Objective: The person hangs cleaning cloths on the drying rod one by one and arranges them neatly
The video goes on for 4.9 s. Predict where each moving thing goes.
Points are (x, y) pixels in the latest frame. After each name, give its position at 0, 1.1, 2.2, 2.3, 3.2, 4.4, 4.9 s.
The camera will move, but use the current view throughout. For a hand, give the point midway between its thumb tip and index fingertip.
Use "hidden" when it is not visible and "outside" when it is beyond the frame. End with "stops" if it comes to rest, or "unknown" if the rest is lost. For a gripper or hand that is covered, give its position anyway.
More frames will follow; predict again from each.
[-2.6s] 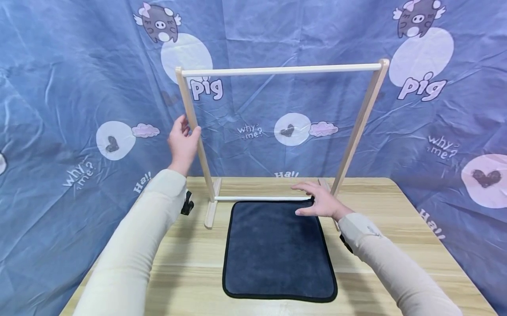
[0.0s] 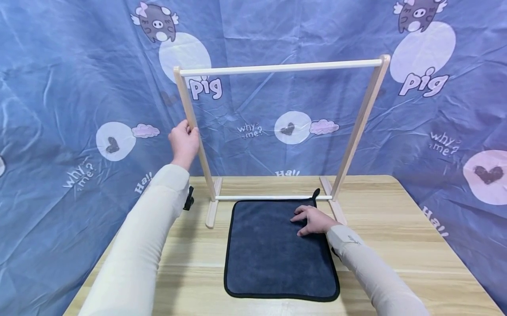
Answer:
dark blue-gray cleaning cloth with black trim: (280, 248) (280, 247) (280, 249) (280, 249) (278, 249) (275, 239) (276, 234)
right hand: (300, 230) (299, 232) (300, 233) (300, 233) (301, 229) (296, 216) (295, 210)

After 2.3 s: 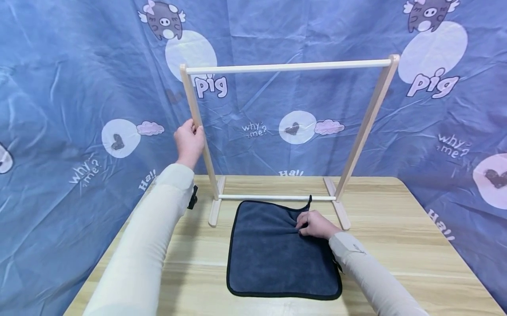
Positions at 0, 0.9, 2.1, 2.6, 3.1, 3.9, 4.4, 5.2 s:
dark blue-gray cleaning cloth with black trim: (282, 249) (281, 249) (278, 239) (279, 234) (280, 230) (282, 223) (283, 217) (283, 208)
right hand: (303, 234) (304, 229) (299, 216) (299, 210) (301, 204) (302, 194) (303, 188) (303, 178)

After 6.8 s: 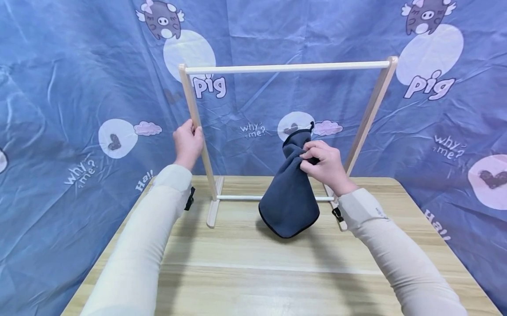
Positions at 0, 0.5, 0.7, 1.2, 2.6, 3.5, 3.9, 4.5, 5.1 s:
dark blue-gray cleaning cloth with black trim: (292, 188) (293, 180) (294, 175) (296, 168) (297, 153) (299, 143) (300, 139) (301, 131) (299, 125)
right hand: (308, 157) (312, 148) (313, 144) (315, 136) (318, 116) (322, 105) (326, 99) (327, 87) (323, 83)

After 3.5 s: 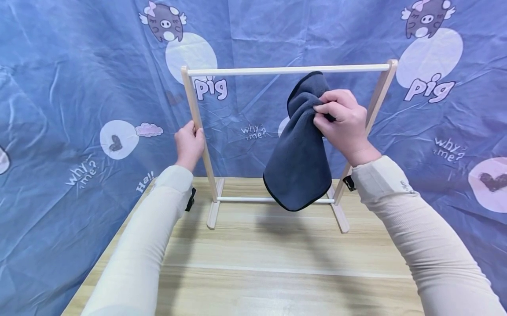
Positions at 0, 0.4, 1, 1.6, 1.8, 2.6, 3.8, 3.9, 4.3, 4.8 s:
dark blue-gray cleaning cloth with black trim: (299, 145) (301, 141) (302, 132) (300, 126) (299, 126) (302, 122) (303, 116) stops
right hand: (323, 107) (326, 100) (328, 89) (323, 85) (322, 84) (323, 78) (326, 65) stops

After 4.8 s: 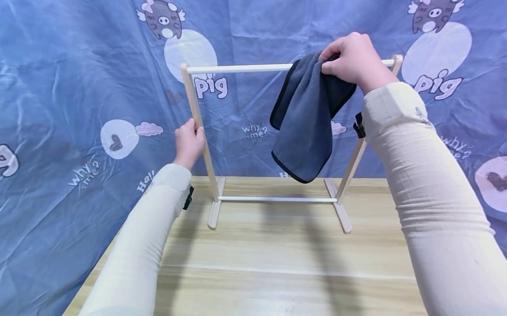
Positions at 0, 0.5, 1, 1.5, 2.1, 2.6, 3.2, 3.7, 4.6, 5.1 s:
left hand: (202, 128) (202, 127) (202, 127) (202, 127) (202, 126) (205, 112) (244, 124) (262, 127) (285, 130) (278, 128)

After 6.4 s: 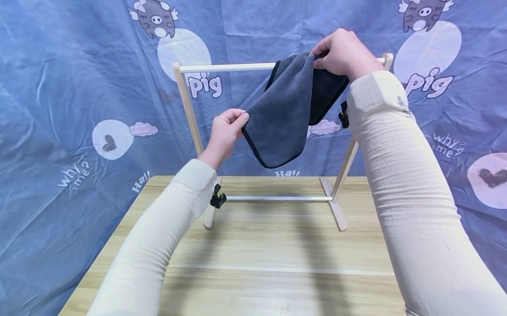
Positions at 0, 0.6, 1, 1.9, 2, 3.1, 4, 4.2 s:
dark blue-gray cleaning cloth with black trim: (288, 104) (286, 103) (286, 103) (281, 100) (279, 99) (272, 93) (272, 86) (272, 87)
left hand: (252, 114) (251, 109) (246, 99) (235, 84) (234, 79) (224, 53) (221, 31) (220, 33)

